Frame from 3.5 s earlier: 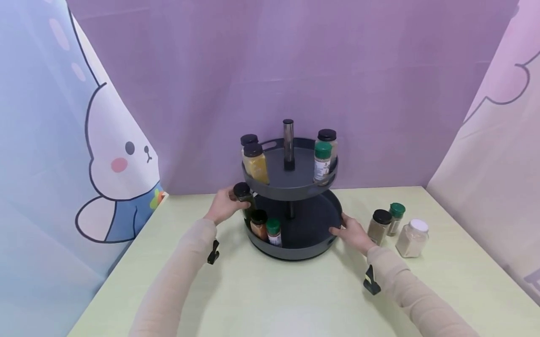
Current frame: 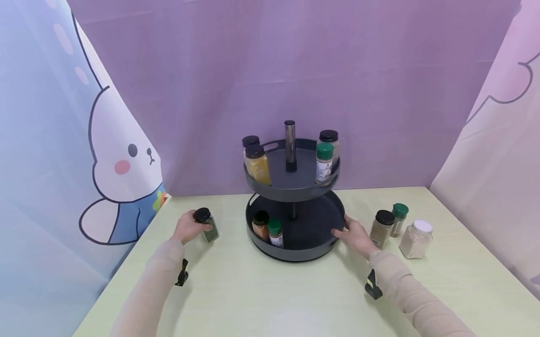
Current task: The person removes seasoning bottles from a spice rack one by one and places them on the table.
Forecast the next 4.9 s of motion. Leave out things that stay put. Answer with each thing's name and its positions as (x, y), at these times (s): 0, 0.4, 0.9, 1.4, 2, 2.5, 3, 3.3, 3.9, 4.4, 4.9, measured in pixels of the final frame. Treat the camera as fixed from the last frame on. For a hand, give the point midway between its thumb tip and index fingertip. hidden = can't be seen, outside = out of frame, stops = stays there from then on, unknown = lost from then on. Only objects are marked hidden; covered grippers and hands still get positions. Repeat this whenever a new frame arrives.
left hand: (204, 222) (204, 223) (204, 223) (204, 220) (210, 197) (239, 213) (253, 218) (258, 220) (263, 225) stops

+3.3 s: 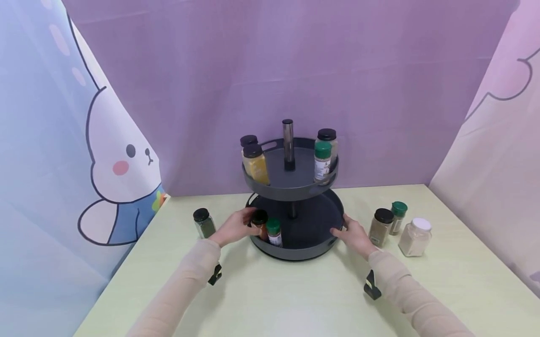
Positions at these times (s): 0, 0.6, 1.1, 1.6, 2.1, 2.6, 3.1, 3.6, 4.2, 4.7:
black-capped jar of orange-red spice: (261, 224) (261, 223) (260, 223) (260, 223) (258, 218) (254, 214) (246, 213) (233, 215) (228, 222) (228, 226)
left hand: (257, 219) (262, 224) (262, 225) (262, 225) (260, 220) (255, 215) (247, 213) (235, 215) (229, 223) (229, 227)

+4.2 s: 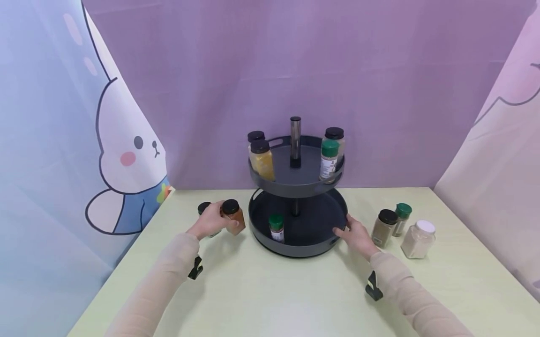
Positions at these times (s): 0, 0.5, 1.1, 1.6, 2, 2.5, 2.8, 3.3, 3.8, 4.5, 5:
black-capped jar of orange-red spice: (233, 216) (233, 220) (233, 226) stops
left hand: (234, 218) (233, 221) (234, 226) (234, 227) (234, 227) (233, 214) (243, 204) (270, 213) (279, 222) (279, 230) (276, 220)

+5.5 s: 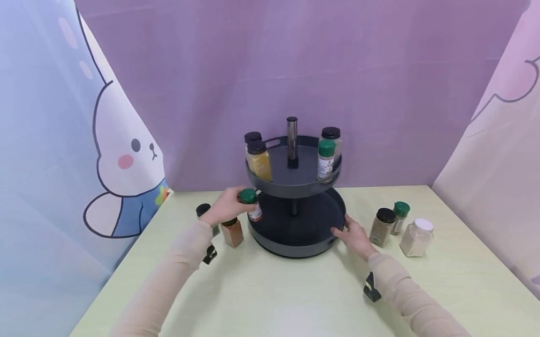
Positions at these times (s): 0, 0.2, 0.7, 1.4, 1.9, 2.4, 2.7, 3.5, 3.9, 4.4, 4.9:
small green-capped bottle of red spice: (251, 204) (240, 202) (212, 208) (204, 222) (209, 231) (213, 233) stops
left hand: (255, 201) (243, 200) (216, 206) (206, 219) (210, 227) (212, 227) (212, 227) (212, 235) (209, 235) (197, 208) (227, 172)

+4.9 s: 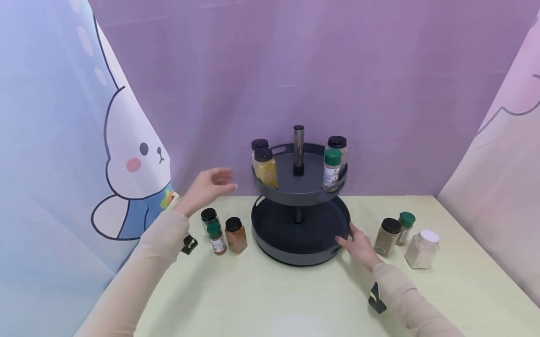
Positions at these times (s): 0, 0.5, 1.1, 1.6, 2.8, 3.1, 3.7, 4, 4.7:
black-capped jar of yellow spice: (266, 168) (266, 168) (265, 168) (265, 168) (266, 169) (267, 168) (264, 157) (253, 152) (213, 168)
left hand: (233, 179) (255, 165) (266, 167) (267, 167) (266, 168) (267, 166) (264, 152) (253, 146) (211, 161)

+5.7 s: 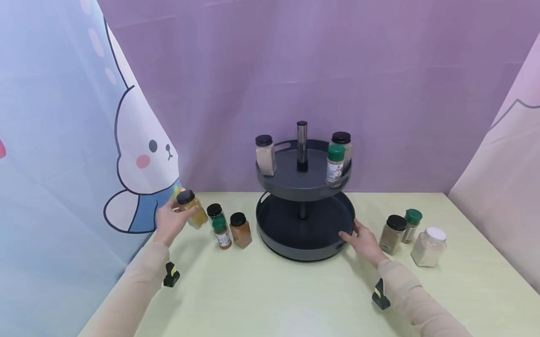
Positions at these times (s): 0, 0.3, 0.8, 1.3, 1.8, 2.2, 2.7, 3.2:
black-capped jar of yellow spice: (192, 210) (194, 219) (195, 229) (195, 233) (193, 235) (194, 242) stops
left hand: (189, 203) (190, 215) (192, 226) (191, 229) (191, 230) (185, 212) (220, 190) (250, 156)

